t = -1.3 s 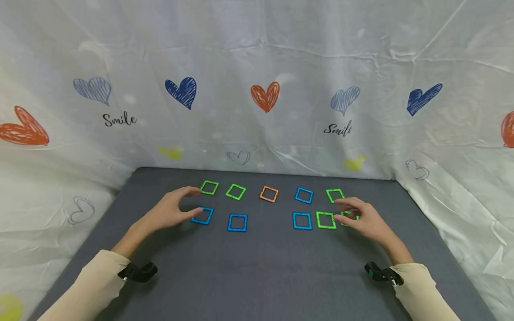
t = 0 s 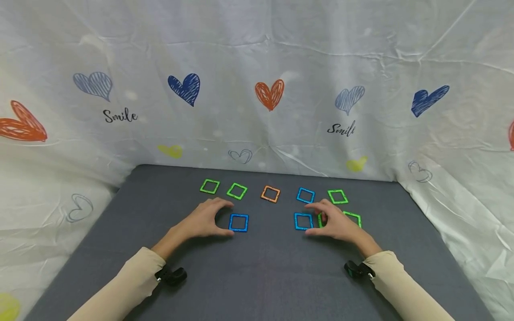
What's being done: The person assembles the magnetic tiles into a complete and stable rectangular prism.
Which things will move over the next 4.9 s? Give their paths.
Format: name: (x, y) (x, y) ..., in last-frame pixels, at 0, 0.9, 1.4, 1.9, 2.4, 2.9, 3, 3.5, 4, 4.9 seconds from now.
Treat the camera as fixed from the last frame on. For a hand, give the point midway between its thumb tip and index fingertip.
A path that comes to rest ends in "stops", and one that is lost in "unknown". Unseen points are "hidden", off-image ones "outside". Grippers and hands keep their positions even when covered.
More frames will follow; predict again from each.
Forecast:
blue square magnetic tile: (239, 223) (239, 223) (239, 223) (239, 222) (240, 219) (243, 215) (245, 215) (248, 216) (250, 217) (258, 217)
blue square magnetic tile: (304, 222) (304, 222) (304, 222) (304, 222) (303, 221) (301, 217) (300, 217) (298, 216) (291, 218) (280, 219)
left hand: (232, 220) (237, 222) (238, 221) (238, 222) (239, 219) (242, 216) (242, 216) (247, 216) (249, 216) (257, 218)
right hand: (304, 220) (300, 221) (299, 222) (300, 222) (299, 221) (297, 218) (296, 217) (294, 217) (286, 219) (276, 219)

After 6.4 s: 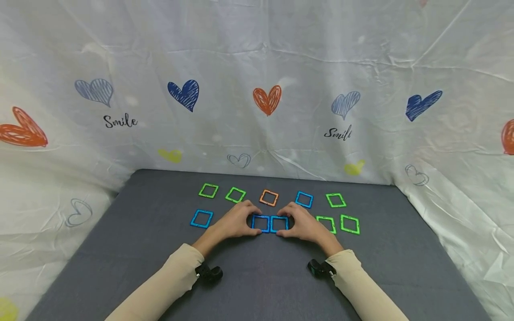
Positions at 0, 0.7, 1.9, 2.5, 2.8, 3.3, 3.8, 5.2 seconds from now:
left hand: (260, 224) (260, 224) (213, 221) (190, 220) (191, 220) (196, 218) stops

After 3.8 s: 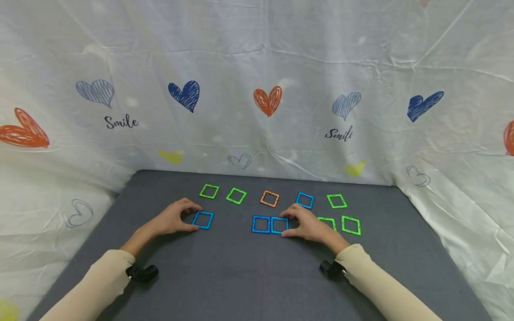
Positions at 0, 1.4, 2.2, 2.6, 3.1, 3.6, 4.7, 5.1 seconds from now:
blue square magnetic tile: (203, 220) (203, 221) (203, 217) (210, 217) (222, 218) (229, 219) (237, 219) (240, 219)
left hand: (198, 219) (198, 222) (197, 217) (203, 217) (216, 218) (224, 218) (234, 218) (237, 218)

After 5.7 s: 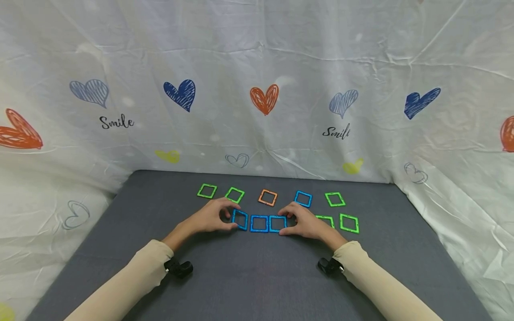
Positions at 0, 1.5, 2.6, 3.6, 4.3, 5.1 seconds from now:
left hand: (237, 218) (247, 215) stops
right hand: (276, 224) (276, 224) (295, 214) (332, 227) (325, 232) (321, 233)

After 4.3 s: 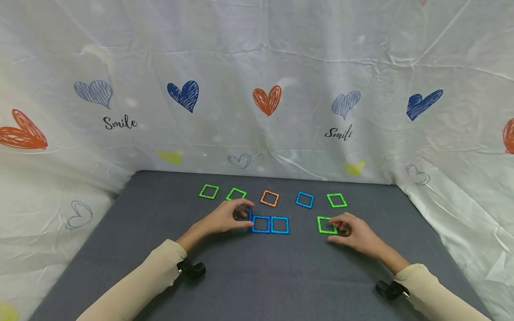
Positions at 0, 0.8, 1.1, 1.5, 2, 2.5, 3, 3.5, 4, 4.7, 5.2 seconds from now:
green square magnetic tile: (327, 226) (327, 226) (327, 226) (326, 224) (320, 216) (308, 211) (298, 213) (291, 222) (285, 228) (281, 229) (271, 228)
right hand: (327, 233) (323, 234) (323, 235) (322, 233) (319, 223) (307, 218) (299, 218) (292, 222) (286, 223) (279, 223) (267, 223)

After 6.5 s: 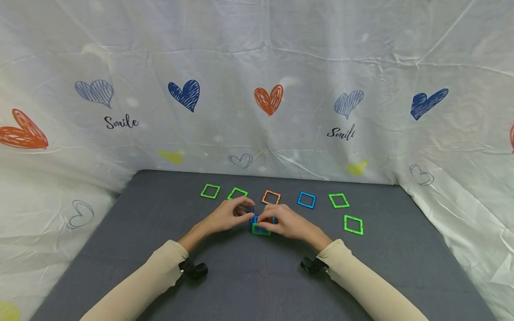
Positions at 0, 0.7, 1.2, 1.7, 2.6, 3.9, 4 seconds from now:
right hand: (255, 226) (255, 227) (259, 227) (264, 228) (263, 229) (312, 218) (317, 218)

